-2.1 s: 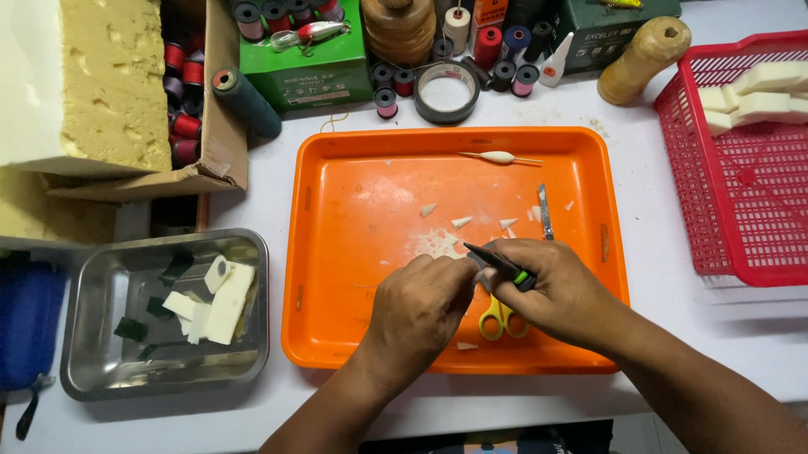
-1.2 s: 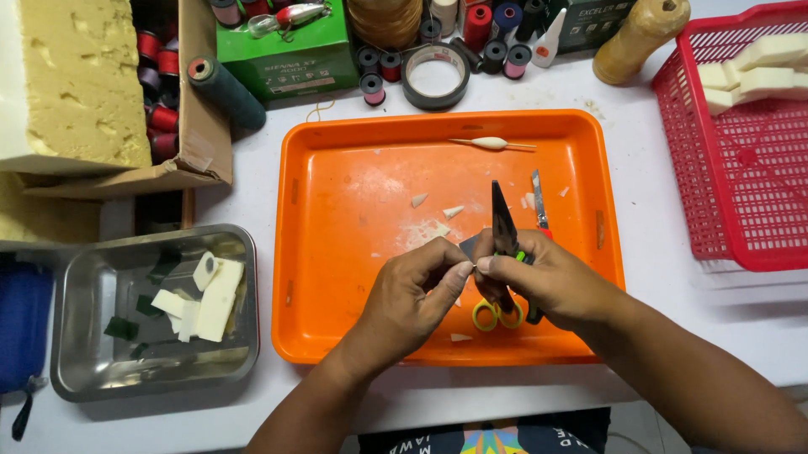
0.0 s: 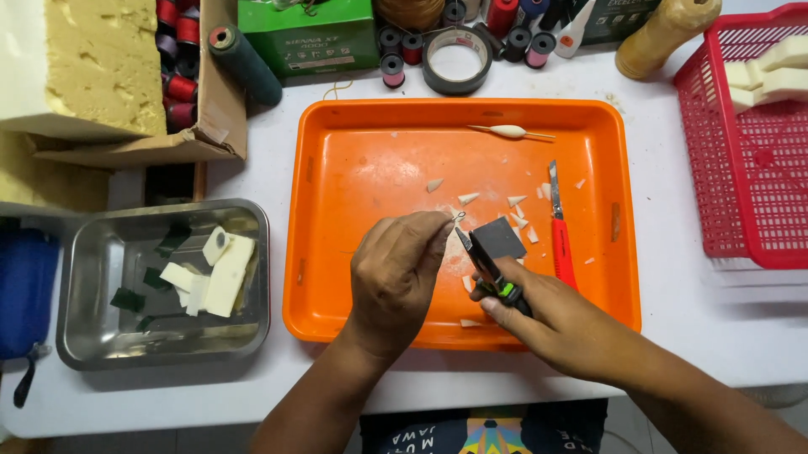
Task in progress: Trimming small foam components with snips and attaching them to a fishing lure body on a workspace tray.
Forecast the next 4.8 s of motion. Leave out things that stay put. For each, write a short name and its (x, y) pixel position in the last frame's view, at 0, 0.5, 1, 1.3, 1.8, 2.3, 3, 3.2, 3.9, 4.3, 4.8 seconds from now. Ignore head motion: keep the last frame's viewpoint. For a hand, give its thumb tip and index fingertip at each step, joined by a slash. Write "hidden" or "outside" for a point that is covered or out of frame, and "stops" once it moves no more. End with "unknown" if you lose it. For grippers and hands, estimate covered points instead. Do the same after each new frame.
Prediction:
black and green needle-nose pliers: (497, 280) (498, 275) (499, 265) (497, 261) (495, 265) (518, 249) (531, 244) (522, 245) (520, 247) (519, 249) (516, 252)
thin wire with a small loop: (458, 218) (460, 225) (458, 223) (453, 224) (452, 224) (458, 230) (459, 238) (458, 231) (470, 240) (469, 240) (463, 226)
left hand: (445, 229)/(446, 221) (451, 243)/(456, 232) (451, 232)/(462, 245) (432, 228)/(453, 246) (438, 227)/(452, 250) (445, 232)/(464, 244) (444, 234)/(461, 244) (443, 231)/(459, 232) (456, 240)/(467, 250) (457, 238)/(473, 250) (449, 231)/(456, 235)
right hand: (483, 303)/(486, 305) (485, 296)/(497, 305) (489, 288)/(496, 264) (491, 285)/(500, 259) (488, 293)/(482, 264) (511, 271)/(514, 241) (525, 251)/(524, 219) (518, 246)/(516, 217) (530, 242)/(523, 214) (530, 248)/(532, 237) (522, 259)/(527, 243)

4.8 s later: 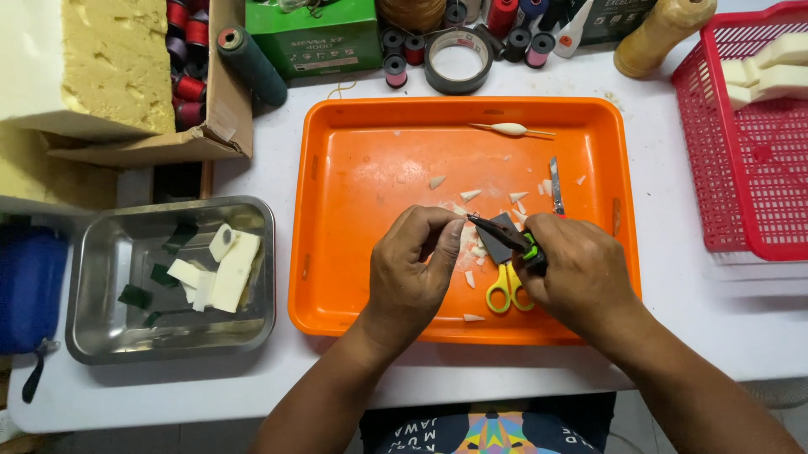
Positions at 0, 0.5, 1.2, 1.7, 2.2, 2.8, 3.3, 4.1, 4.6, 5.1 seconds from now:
black and green needle-nose pliers: (520, 246) (513, 249) (516, 246) (513, 253) (512, 261) (512, 264) (507, 260) (513, 258) (517, 252) (522, 245)
right hand: (526, 253)/(531, 237) (516, 267)/(521, 245) (521, 252)/(527, 233) (505, 264)/(515, 243) (507, 288)/(512, 257) (507, 290)/(513, 266) (500, 284)/(509, 270) (508, 278)/(523, 264) (522, 275)/(523, 235) (530, 252)/(540, 229)

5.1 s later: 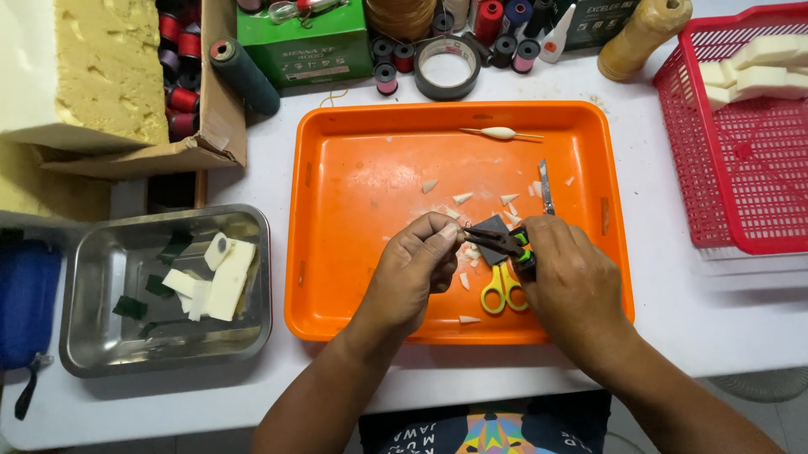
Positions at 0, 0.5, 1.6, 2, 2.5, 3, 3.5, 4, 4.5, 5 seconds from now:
black and green needle-nose pliers: (514, 246) (518, 243) (511, 252) (510, 257) (504, 267) (506, 266) (512, 264) (511, 265) (507, 265) (524, 273)
right hand: (522, 252)/(530, 229) (536, 236)/(535, 221) (507, 268)/(513, 227) (502, 279)/(510, 247) (501, 293)/(506, 271) (497, 286)/(507, 267) (513, 290)/(519, 262) (510, 289)/(518, 265) (505, 284)/(525, 276) (521, 290)/(545, 306)

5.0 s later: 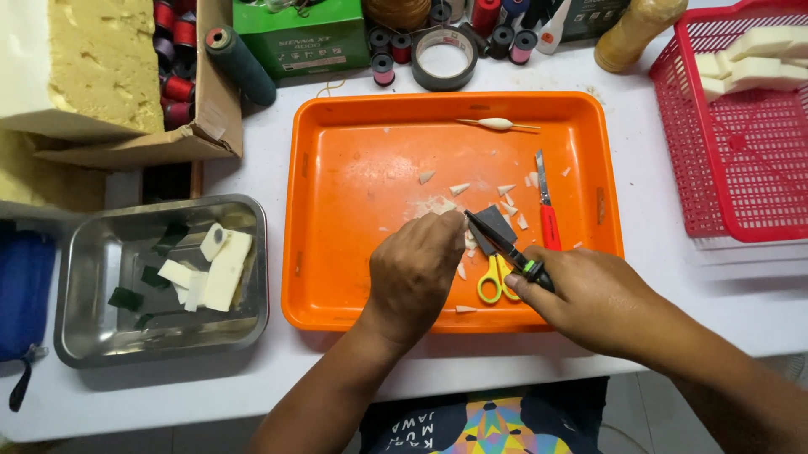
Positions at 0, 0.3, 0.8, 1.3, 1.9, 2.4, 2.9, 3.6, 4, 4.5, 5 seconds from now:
black and green needle-nose pliers: (520, 261) (523, 254) (512, 252) (522, 247) (546, 221) (518, 228) (503, 255) (544, 225) (533, 234) (525, 278) (532, 263)
thin wire with a small loop: (466, 214) (472, 214) (461, 214) (453, 211) (476, 222) (485, 233) (485, 238) (507, 241) (501, 235) (506, 242) (505, 233)
left hand: (455, 226)/(460, 223) (468, 227)/(459, 213) (449, 218)/(457, 231) (442, 214)/(450, 219) (469, 224)/(471, 221) (479, 232)/(480, 238) (476, 239)/(474, 257) (500, 238)/(500, 237) (496, 236)/(494, 240) (495, 243)/(495, 250) (501, 236)/(499, 246)
right hand: (518, 278)/(541, 293) (517, 268)/(536, 273) (518, 270)/(531, 261) (531, 272)/(538, 248) (503, 233)/(506, 238) (486, 239)/(483, 243) (483, 249)/(494, 247) (506, 240)/(502, 245) (503, 244)/(499, 238) (501, 246)/(507, 250) (506, 239)/(506, 239)

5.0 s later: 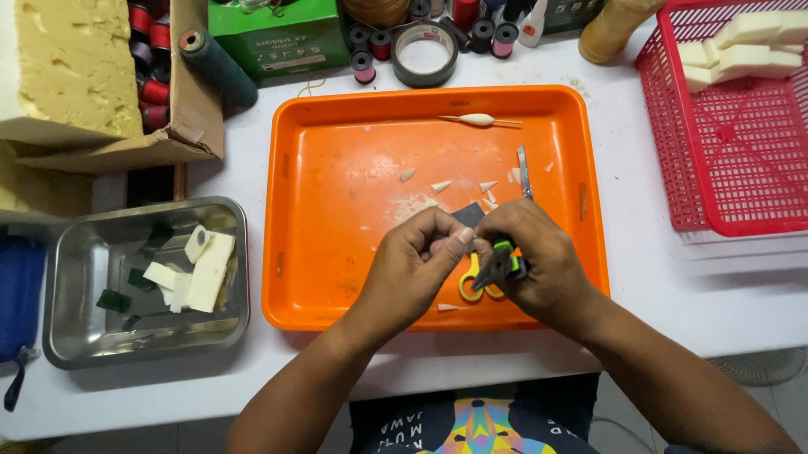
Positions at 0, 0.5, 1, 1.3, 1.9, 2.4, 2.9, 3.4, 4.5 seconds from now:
black and green needle-nose pliers: (501, 262) (548, 213) (478, 242) (468, 237) (487, 194) (479, 203) (473, 198) (465, 222) (445, 249)
thin wire with a small loop: (475, 232) (461, 209) (457, 220) (450, 219) (449, 218) (448, 227) (444, 221) (439, 217) (443, 223)
left hand: (471, 235)/(470, 245) (452, 211)/(449, 216) (451, 226)/(452, 234) (445, 223)/(446, 232) (444, 216)/(442, 226) (440, 222)/(440, 228) (435, 219)/(434, 224) (431, 226)/(430, 234) (443, 230)/(443, 241)
right hand: (476, 238)/(475, 238) (518, 219)/(507, 215) (452, 243)/(454, 226) (446, 240)/(450, 231) (455, 222)/(447, 223) (452, 229)/(450, 227) (453, 225)/(449, 225) (447, 231)/(442, 220) (440, 234)/(445, 238)

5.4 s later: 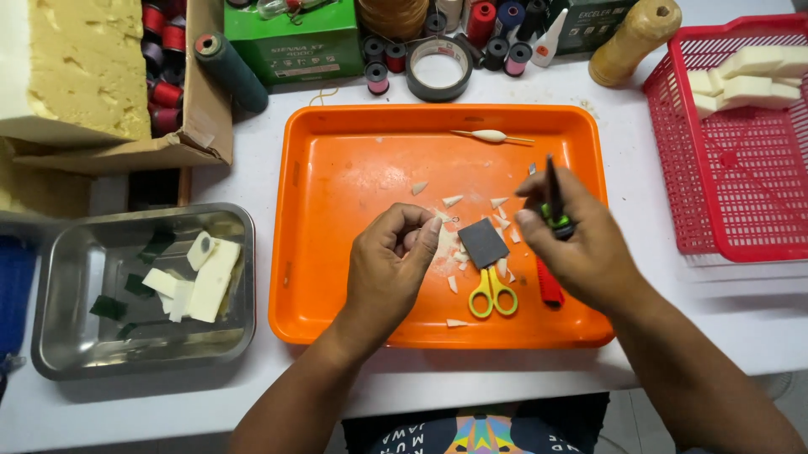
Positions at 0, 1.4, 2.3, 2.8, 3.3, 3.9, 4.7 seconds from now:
black and green needle-nose pliers: (555, 214) (612, 161) (622, 171) stops
thin wire with a small loop: (451, 219) (426, 200) (431, 204) (435, 209) (446, 219) (453, 234) (453, 233)
left hand: (437, 223)/(435, 232) (409, 208)/(412, 221) (419, 211)/(420, 219) (424, 215)/(427, 219) (442, 226)/(443, 229) (447, 239)/(445, 247) (448, 238)/(450, 239)
right hand: (526, 211)/(519, 189) (607, 176)/(624, 151) (585, 177)/(587, 148) (569, 179)/(577, 150) (458, 227)/(442, 216) (462, 240)/(459, 242) (465, 238)/(453, 233)

